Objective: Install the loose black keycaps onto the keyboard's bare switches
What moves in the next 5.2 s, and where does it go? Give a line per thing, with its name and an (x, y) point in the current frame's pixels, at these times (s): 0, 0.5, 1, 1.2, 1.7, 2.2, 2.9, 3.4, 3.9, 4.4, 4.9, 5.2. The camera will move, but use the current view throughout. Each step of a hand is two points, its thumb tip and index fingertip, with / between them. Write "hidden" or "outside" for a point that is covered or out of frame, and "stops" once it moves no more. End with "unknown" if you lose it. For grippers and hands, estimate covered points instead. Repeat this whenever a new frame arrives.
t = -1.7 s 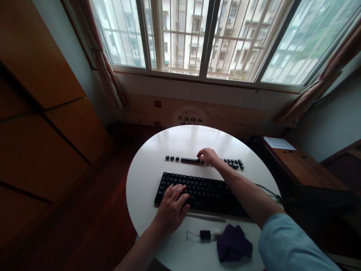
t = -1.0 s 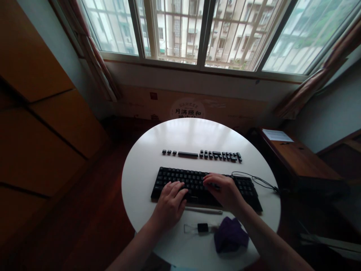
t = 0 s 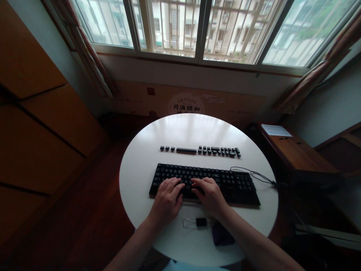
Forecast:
small black keycap: (200, 148) (200, 148) (200, 148) (200, 148) (199, 147) (201, 157) (198, 188) (198, 188) (197, 187) (202, 185) (197, 188) (196, 188)
left hand: (179, 194)/(185, 185) (181, 194)/(192, 187) (189, 194)/(194, 189) (190, 196)/(193, 190) (191, 197)/(195, 188) (189, 195)/(193, 189) (182, 191)/(189, 187) stops
right hand: (194, 190)/(191, 181) (194, 190)/(189, 177) (207, 155)/(202, 153) (206, 145)/(204, 143) (201, 147)/(200, 146) (203, 159)/(201, 158) (201, 191)/(198, 189) (200, 191)/(197, 189) (200, 190)/(198, 190) (204, 186)/(201, 185) (200, 191)/(197, 190) (200, 190)/(198, 192)

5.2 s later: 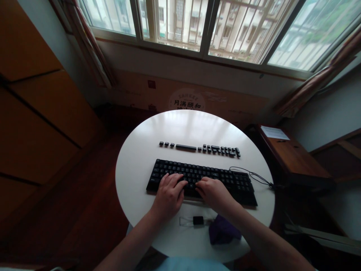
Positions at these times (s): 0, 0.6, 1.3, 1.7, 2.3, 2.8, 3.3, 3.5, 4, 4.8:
small black keycap: (204, 146) (204, 146) (204, 146) (204, 145) (205, 147) (202, 185) stops
left hand: (182, 190)/(189, 184) (184, 195)/(198, 187) (194, 193)/(198, 188) (193, 194)/(198, 189) (193, 196)/(196, 188) (182, 187)/(187, 178) (175, 182)/(179, 173) (174, 182)/(178, 172) (173, 182)/(178, 173) (178, 184)/(182, 177)
right hand: (198, 188)/(197, 190) (205, 179)/(202, 178) (206, 144)/(206, 143) (205, 146)/(204, 144) (207, 148)/(205, 147) (204, 187)/(200, 185) (202, 188)/(200, 187) (202, 188)/(200, 187) (201, 188)/(199, 187) (204, 192)/(202, 194)

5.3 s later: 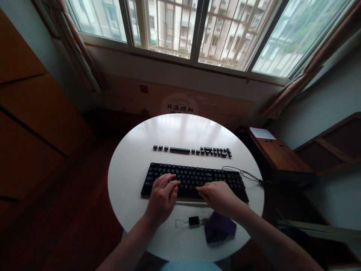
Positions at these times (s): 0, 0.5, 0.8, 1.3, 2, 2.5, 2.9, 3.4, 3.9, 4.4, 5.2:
small black keycap: (202, 148) (202, 148) (202, 148) (200, 144) (206, 218) (206, 220) (206, 189) (199, 184) (199, 186) (198, 184) hidden
left hand: (175, 188)/(180, 184) (187, 196)/(194, 190) (186, 195)/(191, 186) (185, 195)/(189, 184) (200, 220)/(208, 210) (203, 222)/(207, 217) (200, 197)/(204, 189) (186, 183)/(196, 179) (190, 192)/(201, 189) (191, 190)/(201, 188) (188, 188)/(198, 187)
right hand: (200, 191)/(198, 193) (207, 146)/(205, 144) (203, 147)/(202, 146) (202, 144)/(201, 144) (206, 225)/(204, 222) (206, 225)/(202, 218) (206, 192)/(204, 189) (203, 189)/(200, 186) (204, 190)/(200, 185) (216, 179)/(210, 178) (210, 149)/(207, 148)

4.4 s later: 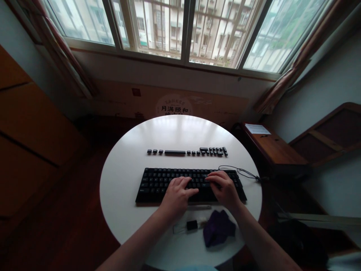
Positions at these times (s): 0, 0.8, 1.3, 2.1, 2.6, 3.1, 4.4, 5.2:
long black shift keycap: (204, 149) (203, 149) (203, 146) (201, 188) (205, 188) stops
left hand: (188, 194)/(199, 191) (185, 192)/(195, 190) (183, 191)/(193, 189) (185, 192)/(196, 188) (191, 195)/(203, 190) (190, 194)/(202, 189) (185, 189)/(196, 185) (174, 182)/(181, 181)
right hand: (212, 180)/(206, 180) (206, 149)/(203, 149) (206, 149)/(204, 148) (210, 193)/(202, 191) (210, 194)/(202, 192) (213, 192)/(208, 189) (208, 194)/(205, 190) (215, 147)/(214, 147)

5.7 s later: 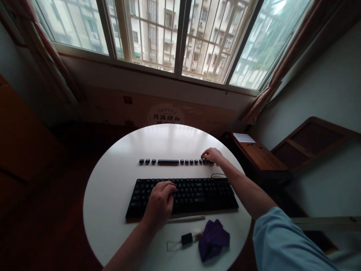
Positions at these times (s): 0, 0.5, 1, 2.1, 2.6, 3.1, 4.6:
small black keycap: (203, 157) (209, 151) (231, 196) (228, 196) (235, 198) (231, 196) (225, 196)
left hand: (170, 194)/(177, 193) (170, 195)/(178, 193) (174, 194)/(179, 192) (174, 194)/(179, 193) (175, 194)/(179, 194) (174, 193)/(179, 193) (212, 201)/(218, 192)
right hand: (204, 156)/(203, 155) (211, 153)/(209, 152) (232, 198)/(229, 196) (231, 205)/(223, 197) (242, 206)/(235, 194) (235, 209)/(224, 197) (222, 196)/(225, 199)

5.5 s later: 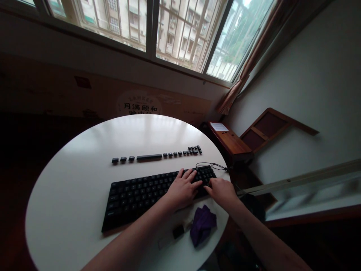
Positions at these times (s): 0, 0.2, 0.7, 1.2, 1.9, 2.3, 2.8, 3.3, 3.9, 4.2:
small black keycap: (209, 184) (206, 183) (206, 181) (205, 181) (202, 184) (198, 185) (198, 188) hidden hidden hidden
left hand: (199, 191)/(203, 182) (199, 191)/(202, 182) (198, 191)/(202, 182) (198, 190)/(203, 183) (194, 188)/(198, 177) (187, 180)/(195, 174) (188, 181)/(196, 174) (193, 191)/(202, 188) (192, 190)/(201, 188) (191, 188)/(200, 188)
right hand: (206, 185)/(211, 186) (205, 184)/(211, 186) (204, 184)/(210, 187) (204, 184)/(210, 190) (201, 186)/(206, 194) (197, 187)/(202, 191) (199, 188)/(209, 193) (199, 148)/(196, 147) (190, 148)/(188, 147) (193, 150)/(191, 147)

